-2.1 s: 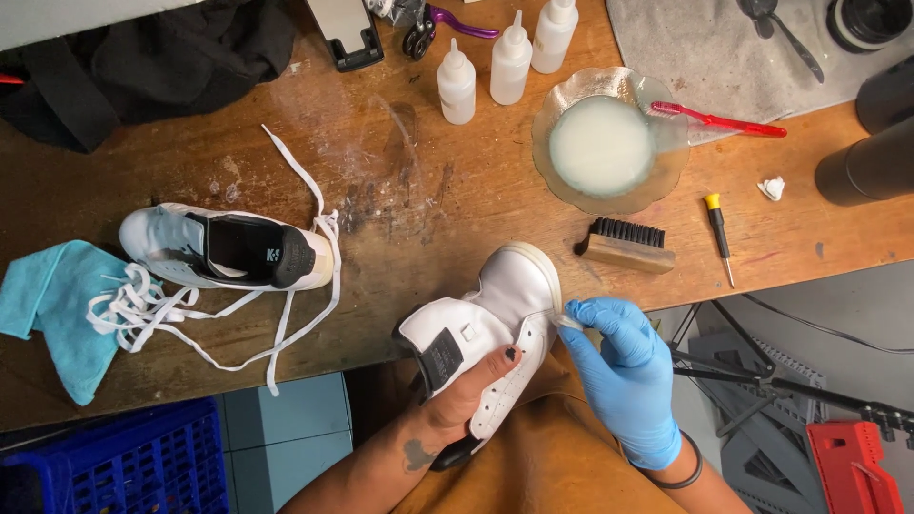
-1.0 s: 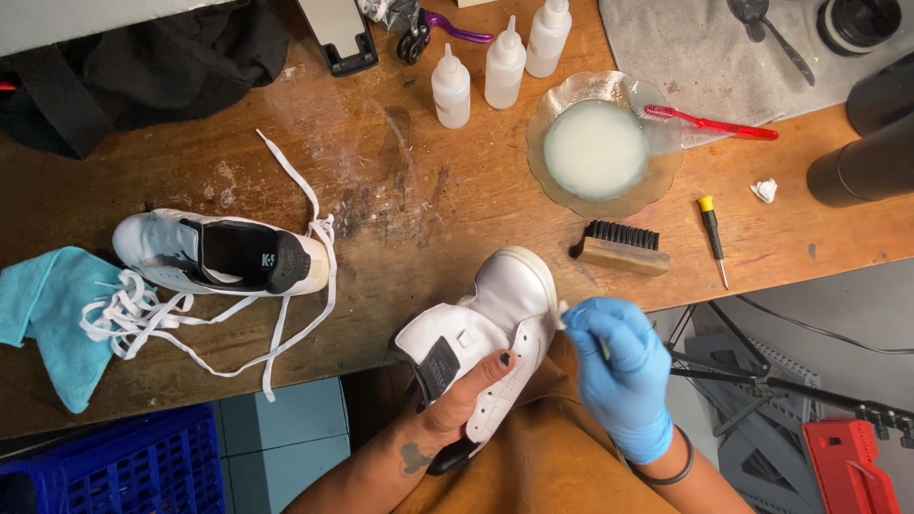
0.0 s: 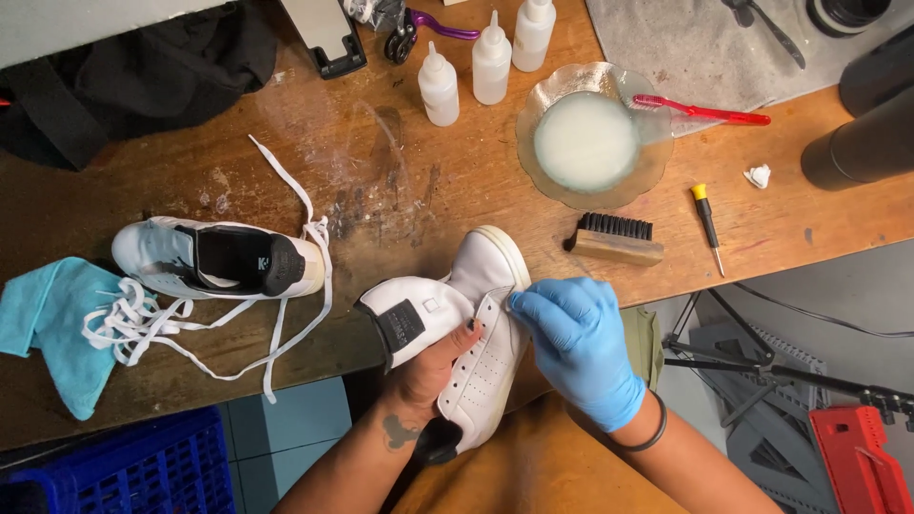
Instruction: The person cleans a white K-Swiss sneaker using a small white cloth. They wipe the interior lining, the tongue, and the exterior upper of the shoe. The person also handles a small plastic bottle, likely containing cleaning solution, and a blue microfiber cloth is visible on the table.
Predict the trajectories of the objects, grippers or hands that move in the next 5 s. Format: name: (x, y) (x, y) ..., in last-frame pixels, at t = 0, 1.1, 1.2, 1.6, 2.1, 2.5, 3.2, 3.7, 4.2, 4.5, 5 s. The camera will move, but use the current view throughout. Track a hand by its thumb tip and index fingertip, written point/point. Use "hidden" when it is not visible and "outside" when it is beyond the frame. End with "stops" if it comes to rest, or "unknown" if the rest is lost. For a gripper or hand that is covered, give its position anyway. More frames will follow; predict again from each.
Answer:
white unlaced sneaker: (471, 340) (464, 333) (465, 332) (466, 335) (464, 334) (463, 332) (467, 331) (471, 331) (480, 333) (488, 338) (496, 340)
small white cleaning cloth: (510, 303) (524, 319) (535, 291) (499, 324) (504, 291) (495, 287) (508, 286) (508, 294) (526, 290) (537, 288) (546, 310)
left hand: (489, 311)/(501, 289) (457, 296)/(466, 271) (455, 292)/(473, 272) (462, 298)/(473, 274) (462, 295)/(471, 268) (486, 298)/(491, 268) (494, 290)/(507, 270) (506, 280)/(519, 259) (508, 301)/(521, 288) (503, 292)/(523, 301) (512, 292)/(530, 305)
right hand: (518, 302)/(516, 303) (535, 320)/(535, 334) (543, 295)/(540, 302) (509, 322)/(507, 331) (511, 292)/(512, 297) (514, 286)/(510, 295) (531, 280)/(517, 292) (524, 286)/(514, 302) (536, 314)/(532, 334) (547, 292)/(546, 294) (557, 306)/(556, 314)

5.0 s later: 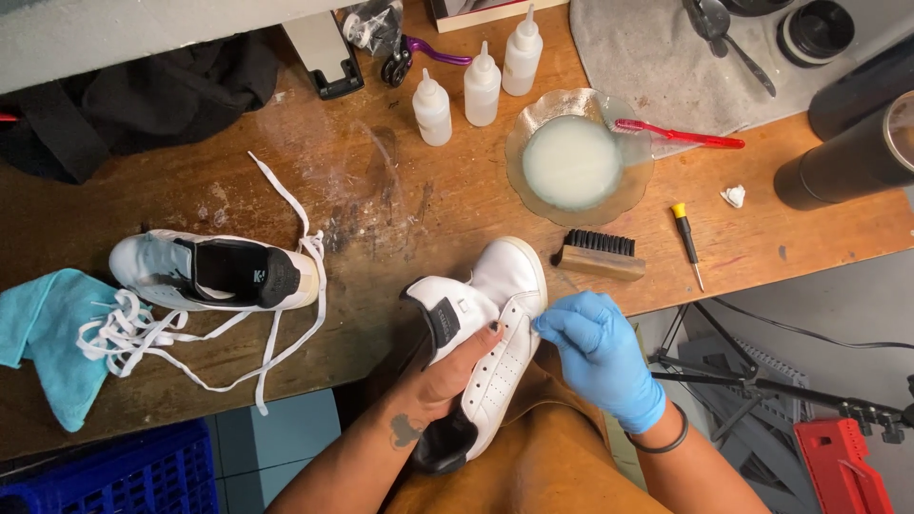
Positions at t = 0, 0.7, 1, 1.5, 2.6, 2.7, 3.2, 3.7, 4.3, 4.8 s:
small white cleaning cloth: (533, 324) (528, 312) (516, 316) hidden hidden hidden (525, 289) (516, 300) (501, 314) (539, 299)
left hand: (500, 307)/(518, 320) (500, 327)/(517, 304) (503, 319)/(520, 292) (514, 315)/(526, 301) (462, 308)/(518, 290) (462, 308)/(517, 293) (458, 313)/(510, 293) (498, 356)/(508, 330) (493, 359)/(511, 330) (489, 364)/(501, 334)
right hand: (543, 321)/(542, 329) (540, 315)/(536, 312) (535, 315)/(524, 314) (523, 330)/(512, 339) (533, 332)/(504, 341) (548, 322)/(509, 326) (545, 285)/(532, 287) (531, 299)/(521, 299) (539, 314)/(502, 311) (554, 294)/(544, 300)

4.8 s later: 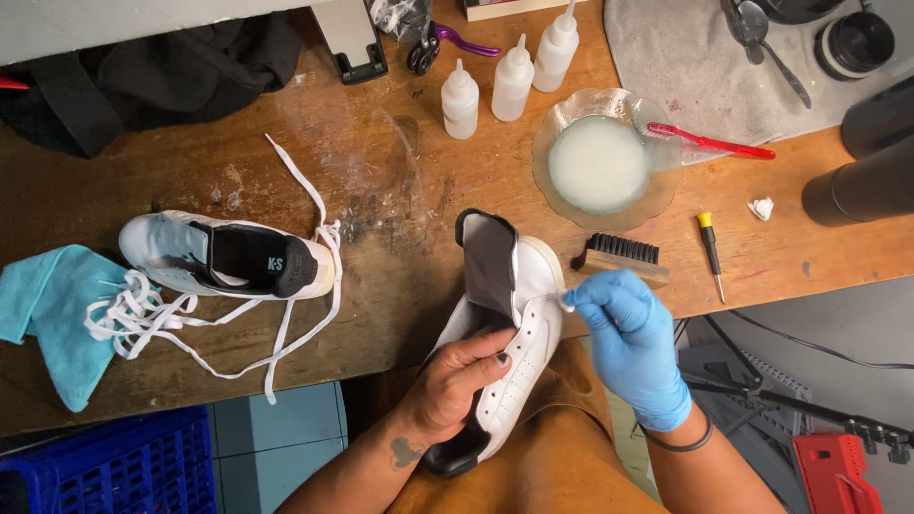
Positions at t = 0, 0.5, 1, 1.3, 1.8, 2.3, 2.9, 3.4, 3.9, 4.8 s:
white unlaced sneaker: (501, 350) (502, 351) (513, 343) (511, 345) (499, 345) (497, 346) (489, 342) (465, 364) stops
small white cleaning cloth: (564, 301) (532, 326) (541, 336) (523, 344) hidden hidden hidden (500, 353) (524, 344) (541, 351)
left hand: (504, 363)/(517, 333) (510, 366)/(533, 337) (512, 409)/(542, 341) (510, 421)/(534, 335) (501, 423)/(523, 329) (496, 423)/(519, 332) (485, 425)/(494, 320) (451, 430)/(462, 318) (468, 431)/(483, 373) (476, 431)/(490, 365)
right hand: (580, 298)/(569, 303) (551, 327)/(540, 322) (571, 329)/(553, 332) (557, 341)/(530, 339) (549, 342)/(518, 340) (510, 383)/(490, 375) (530, 350)/(503, 349) (512, 350)/(507, 355) (533, 354)/(526, 324) (552, 353)/(547, 344)

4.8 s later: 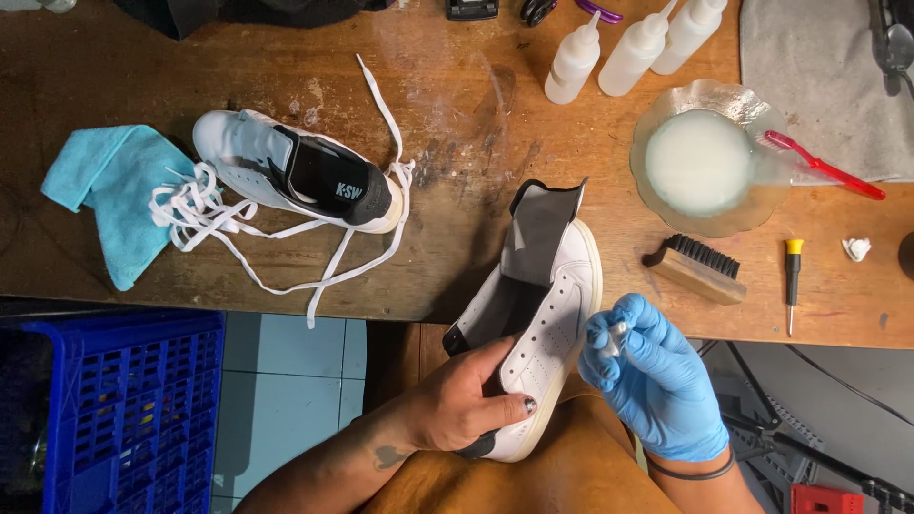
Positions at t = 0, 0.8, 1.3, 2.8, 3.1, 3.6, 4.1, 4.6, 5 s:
small white cleaning cloth: (614, 337) (610, 303) (549, 315) hidden hidden hidden hidden hidden hidden
left hand: (533, 399)/(554, 339) (538, 399)/(554, 362) (532, 396)/(529, 390) (543, 414)/(554, 389) (536, 413)/(556, 375) (534, 407)/(564, 373) (522, 409)/(561, 329) (522, 403)/(572, 350) (516, 408)/(560, 296)
right hand: (626, 341)/(621, 331) (605, 308)/(613, 296) (564, 322)/(554, 319) (531, 414)/(513, 394) (536, 416)/(516, 398) (539, 384)/(533, 358) (553, 334)/(551, 320) (553, 347)/(531, 336) (577, 293)/(557, 289)

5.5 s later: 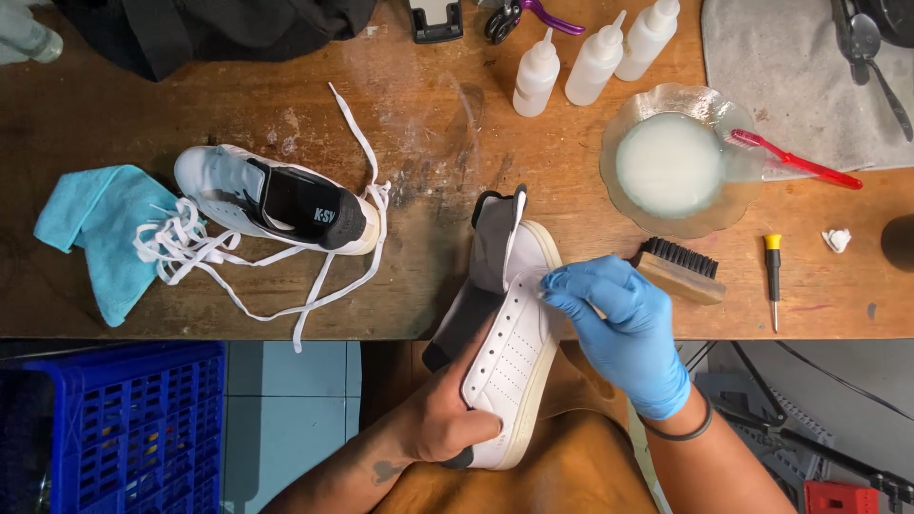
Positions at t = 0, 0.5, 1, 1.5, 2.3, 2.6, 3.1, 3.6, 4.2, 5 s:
small white cleaning cloth: (543, 288) (505, 327) hidden hidden (524, 304) (524, 310) (523, 313) (551, 303) hidden hidden
left hand: (492, 419)/(514, 306) (509, 376)/(525, 313) (513, 377)/(530, 323) (511, 383)/(533, 302) (512, 380)/(543, 329) (511, 385)/(536, 343) (513, 390)/(540, 351) (508, 379)/(528, 332) (513, 339)/(525, 328) (510, 347)/(512, 343)
right hand: (548, 295)/(549, 287) (535, 322)/(510, 326) (528, 322)/(506, 325) (544, 284)/(525, 286) (546, 306)/(530, 302) (552, 307)/(533, 306) (549, 308)/(533, 310) (565, 295)/(558, 308) (549, 333)/(529, 325) (564, 303)/(551, 302)

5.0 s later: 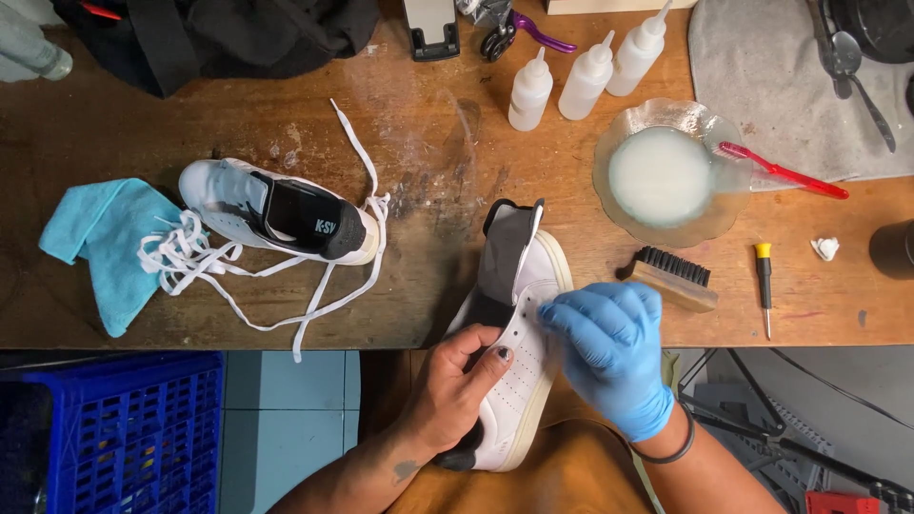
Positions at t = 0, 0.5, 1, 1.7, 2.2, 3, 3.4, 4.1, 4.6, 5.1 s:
white unlaced sneaker: (511, 348) (510, 348) (507, 347) (505, 343) (507, 346) (499, 346) (495, 356) (497, 356) (484, 352) (475, 344)
small white cleaning cloth: hidden hidden hidden hidden hidden (531, 357) (561, 346) (552, 336) (593, 286) (591, 85)
left hand: (507, 354)/(510, 350) (506, 359)/(507, 338) (500, 398)/(533, 326) (497, 420)/(525, 381) (502, 415)/(544, 366) (489, 419)/(538, 359) (477, 364)/(502, 334) (482, 369)/(511, 316) (467, 367)/(501, 314) (448, 381)/(488, 324)
right hand: (560, 310)/(548, 309) (539, 309)/(527, 303) (546, 309)/(525, 302) (531, 364)/(510, 356) (535, 356)/(505, 348) (551, 348)/(539, 334) (583, 349)/(574, 337) (561, 329)/(565, 326) (585, 295)/(588, 276) (567, 56)/(553, 46)

